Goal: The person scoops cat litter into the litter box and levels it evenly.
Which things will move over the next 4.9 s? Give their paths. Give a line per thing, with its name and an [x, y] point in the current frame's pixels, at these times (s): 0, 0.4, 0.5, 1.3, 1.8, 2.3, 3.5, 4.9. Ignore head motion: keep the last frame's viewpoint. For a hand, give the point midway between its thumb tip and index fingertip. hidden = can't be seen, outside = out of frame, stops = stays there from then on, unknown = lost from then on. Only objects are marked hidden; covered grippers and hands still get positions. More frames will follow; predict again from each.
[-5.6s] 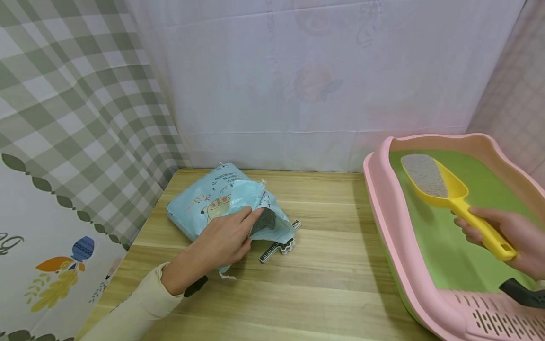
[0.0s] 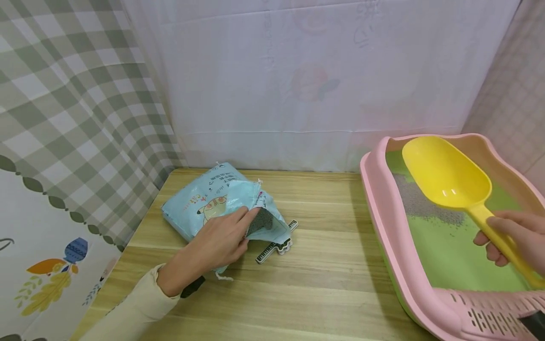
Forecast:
yellow plastic litter scoop: hidden [425, 210] [409, 218] [316, 256] [302, 244] [293, 236] [277, 232] [267, 226]

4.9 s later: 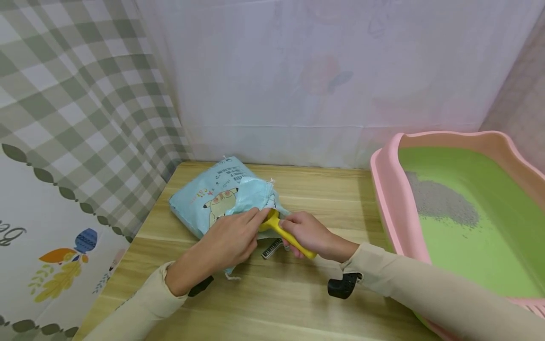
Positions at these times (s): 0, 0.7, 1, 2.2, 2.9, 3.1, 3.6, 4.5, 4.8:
yellow plastic litter scoop: [273, 222] [291, 236] [297, 241] [311, 253] [318, 260] [318, 262] [318, 263] [322, 267] [325, 268]
right hand: [276, 233] [301, 253] [310, 260] [330, 275] [337, 283] [338, 284] [336, 285] [341, 289] [344, 291]

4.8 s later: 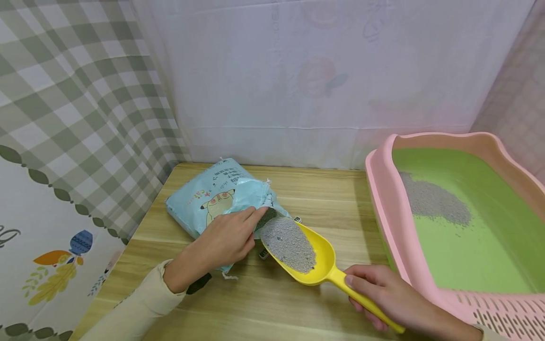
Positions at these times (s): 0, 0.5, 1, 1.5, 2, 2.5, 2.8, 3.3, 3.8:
yellow plastic litter scoop: [323, 267] [331, 270] [344, 271] [361, 263] [377, 252] [394, 239] [410, 229] [429, 221] [456, 211]
right hand: [342, 289] [351, 293] [365, 296] [386, 291] [403, 282] [426, 271] [441, 261] [460, 253] [482, 235]

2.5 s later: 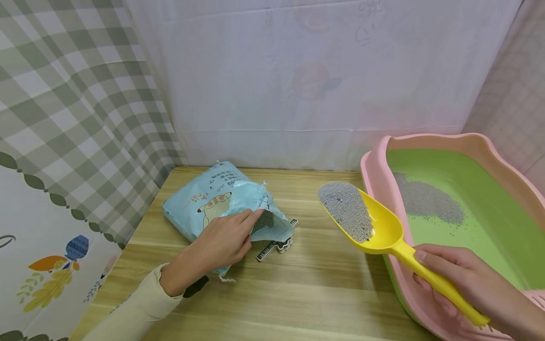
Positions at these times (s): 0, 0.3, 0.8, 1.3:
yellow plastic litter scoop: [388, 239] [404, 228] [423, 221] [448, 210]
right hand: [420, 270] [434, 259] [452, 251] [474, 233]

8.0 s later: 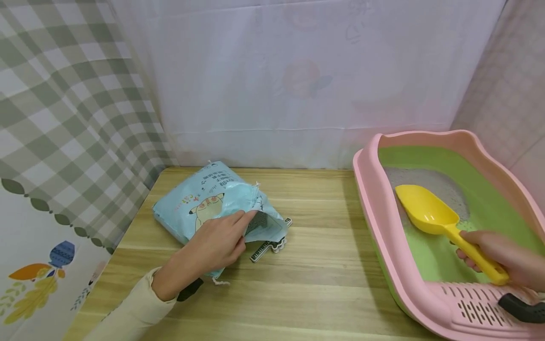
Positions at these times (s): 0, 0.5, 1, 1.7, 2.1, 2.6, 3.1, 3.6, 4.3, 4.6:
yellow plastic litter scoop: hidden hidden [424, 196] [412, 202] [430, 194] [448, 180] [440, 174] [404, 181] [357, 183] [341, 184]

